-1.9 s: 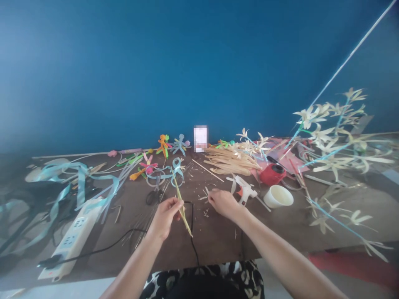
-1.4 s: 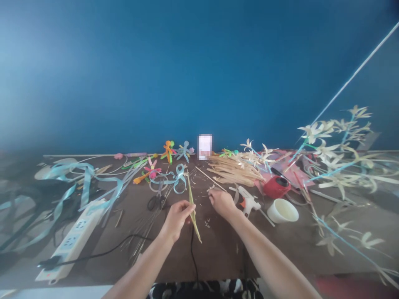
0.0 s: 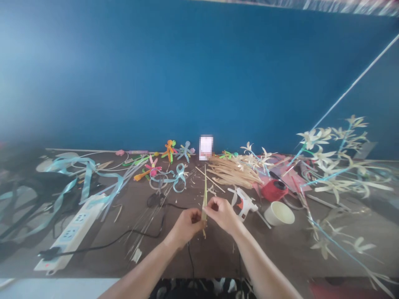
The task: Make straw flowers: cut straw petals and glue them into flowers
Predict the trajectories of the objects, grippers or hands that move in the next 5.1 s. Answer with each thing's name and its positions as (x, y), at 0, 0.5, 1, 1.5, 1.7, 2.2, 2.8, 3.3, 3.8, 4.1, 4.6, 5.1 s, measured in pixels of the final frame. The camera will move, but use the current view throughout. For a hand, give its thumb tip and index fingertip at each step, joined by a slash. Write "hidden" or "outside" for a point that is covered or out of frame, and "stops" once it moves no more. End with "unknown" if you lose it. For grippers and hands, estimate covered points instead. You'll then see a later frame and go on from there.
wide pale green straw leaf: (204, 208) (205, 209) (203, 212) (200, 216) (200, 214) (197, 213) (198, 215) (203, 199) (201, 204) (201, 201) (196, 205) (200, 206)
left hand: (207, 223)/(204, 223) (205, 219)/(205, 216) (205, 212)/(206, 211) (201, 208)/(200, 218) (200, 207)/(199, 213) (194, 198)/(192, 205) (188, 192)/(187, 200) (205, 216)/(208, 212) (206, 214)/(204, 218) (207, 213)/(207, 216) (206, 220)/(205, 221) (204, 214)/(203, 221)
right hand: (207, 207)/(210, 211) (209, 211)/(210, 219) (211, 219)/(208, 225) (211, 227)/(209, 233) (215, 226)/(212, 233) (219, 232)/(212, 230) (212, 229)/(214, 235) (213, 219)/(213, 224) (210, 219)/(212, 228) (211, 222)/(212, 228) (211, 220)/(211, 227) (217, 223)/(215, 225)

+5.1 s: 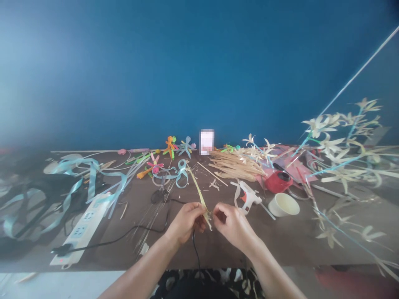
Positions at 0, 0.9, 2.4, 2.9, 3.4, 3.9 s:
wide pale green straw leaf: (202, 201) (204, 206) (201, 227) (210, 231) (208, 234) (202, 236)
narrow straw strip: hidden hidden (222, 238) (218, 237) (214, 232) (216, 240)
left hand: (207, 209)/(206, 215) (203, 218)/(202, 225) (203, 216)/(200, 225) (208, 215)/(210, 217) (206, 213)/(204, 219) (207, 219)/(206, 221)
right hand: (220, 217)/(218, 219) (214, 212)/(215, 205) (217, 221)/(219, 225) (217, 225)/(218, 228) (210, 218)/(213, 220) (213, 223)/(215, 224)

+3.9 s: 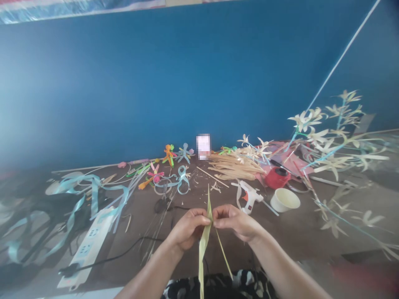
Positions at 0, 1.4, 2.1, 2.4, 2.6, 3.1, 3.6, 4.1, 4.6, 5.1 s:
wide pale green straw leaf: (204, 238) (210, 244) (153, 191) (151, 190) (149, 190) (149, 190) hidden hidden hidden hidden
narrow straw strip: (220, 242) (224, 242) (227, 233) (211, 215) (208, 207) (212, 202) (207, 205) (203, 203) (204, 203) (200, 201)
left hand: (210, 222)/(209, 224) (210, 218)/(208, 225) (158, 173)/(158, 179) unknown
right hand: (215, 225)/(218, 226) (216, 219)/(223, 226) (223, 208)/(222, 217) (217, 194)/(214, 199) (215, 188)/(213, 193) (214, 185)/(214, 193) (215, 202)/(218, 210) (214, 209)/(220, 218) (211, 211)/(218, 219) (212, 209)/(212, 211)

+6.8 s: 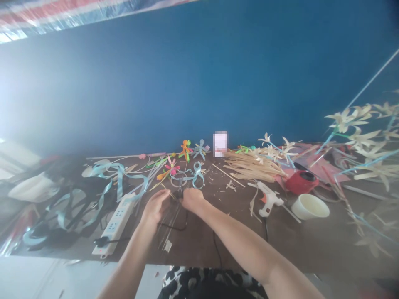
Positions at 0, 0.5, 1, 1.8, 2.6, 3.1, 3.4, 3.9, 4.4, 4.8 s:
narrow straw strip: (170, 193) (174, 186) (216, 191) (209, 172) (214, 177) (214, 177) (215, 177) (214, 178) (212, 187) (216, 185)
black-handled scissors: (179, 194) (181, 193) (213, 201) (236, 192) (236, 190) (232, 191) (231, 191) (230, 193) (221, 202) (216, 187)
left hand: (169, 194)/(167, 192) (174, 188)/(174, 187) (213, 187)/(212, 188) (208, 173)/(207, 173) (215, 177)/(215, 177) (213, 178)/(213, 176) (212, 178)/(213, 175) (212, 178)/(212, 176) (209, 186)/(210, 187) (215, 181)/(213, 183)
right hand: (181, 200)/(185, 196) (185, 201)/(186, 201) (209, 205)/(207, 203) (238, 194)/(231, 201) (245, 191)/(233, 199) (241, 192)/(228, 198) (240, 191)/(226, 198) (237, 193)/(226, 202) (216, 198)/(216, 204) (220, 197)/(222, 198)

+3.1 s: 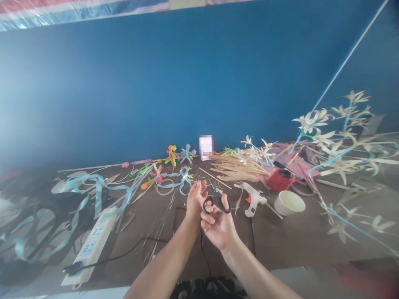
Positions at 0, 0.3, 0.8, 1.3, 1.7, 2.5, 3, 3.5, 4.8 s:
narrow straw strip: (200, 183) (201, 183) (200, 184) (198, 194) (201, 192) (150, 185) (188, 200) (207, 207) (191, 192)
black-handled scissors: (216, 197) (214, 197) (214, 199) (206, 209) (201, 194) (151, 196) (146, 203) stops
left hand: (199, 184)/(199, 182) (198, 184)/(200, 181) (197, 185)/(198, 182) (194, 193)/(195, 194) (199, 188)/(198, 190) (157, 187)/(156, 190) (188, 196)/(188, 197) (206, 203)/(206, 205) (194, 195)/(194, 188)
right hand: (225, 196)/(212, 205) (224, 196)/(211, 205) (222, 198)/(211, 208) (201, 206)/(203, 212) (205, 204)/(207, 204) (216, 200)/(225, 207) (229, 198)/(233, 199) (225, 198)/(225, 201) (216, 201)/(216, 204)

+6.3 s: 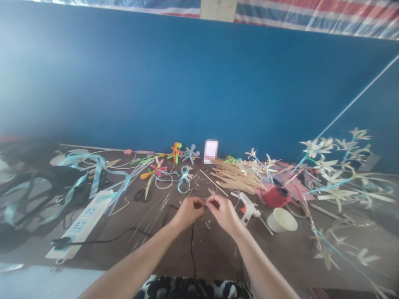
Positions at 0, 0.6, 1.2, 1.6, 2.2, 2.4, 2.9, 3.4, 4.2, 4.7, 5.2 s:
narrow straw strip: (205, 204) (206, 204) (205, 206) (207, 208) (208, 206) (210, 206) (210, 205) (212, 205) (215, 205) (217, 203) (211, 206)
left hand: (205, 208)/(206, 210) (207, 207)/(206, 204) (205, 206)/(204, 206) (207, 209)/(207, 210) (207, 209)/(206, 208) (208, 211)/(208, 207) (209, 207)/(211, 208) (211, 211)/(210, 208) (208, 208)/(209, 210) (209, 207)/(211, 202) (208, 211)/(212, 210)
right hand: (210, 203)/(207, 205) (210, 204)/(208, 207) (211, 208)/(208, 207) (213, 209)/(210, 210) (214, 208)/(210, 208) (216, 207)/(213, 209) (217, 207)/(212, 209) (220, 207)/(217, 207) (226, 205)/(224, 208) (226, 204)/(225, 207) (218, 209)/(212, 206)

